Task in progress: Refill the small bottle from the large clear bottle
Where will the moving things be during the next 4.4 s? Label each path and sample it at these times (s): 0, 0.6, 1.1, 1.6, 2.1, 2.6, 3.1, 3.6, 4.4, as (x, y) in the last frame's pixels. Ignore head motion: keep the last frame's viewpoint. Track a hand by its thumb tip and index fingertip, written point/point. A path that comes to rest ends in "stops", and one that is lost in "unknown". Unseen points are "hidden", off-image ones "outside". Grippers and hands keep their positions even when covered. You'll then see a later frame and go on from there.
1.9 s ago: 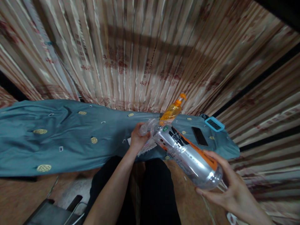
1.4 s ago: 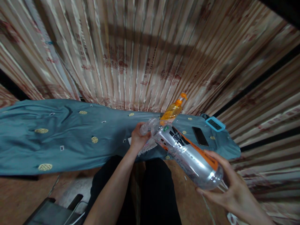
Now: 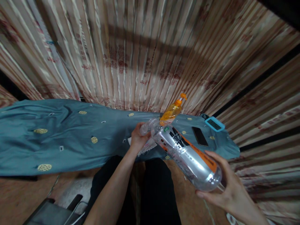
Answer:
right hand: (196, 184)/(205, 153) (197, 181)/(207, 154) (198, 181)/(207, 155) (197, 179)/(209, 154) (198, 179)/(210, 153) (197, 180)/(211, 155) stops

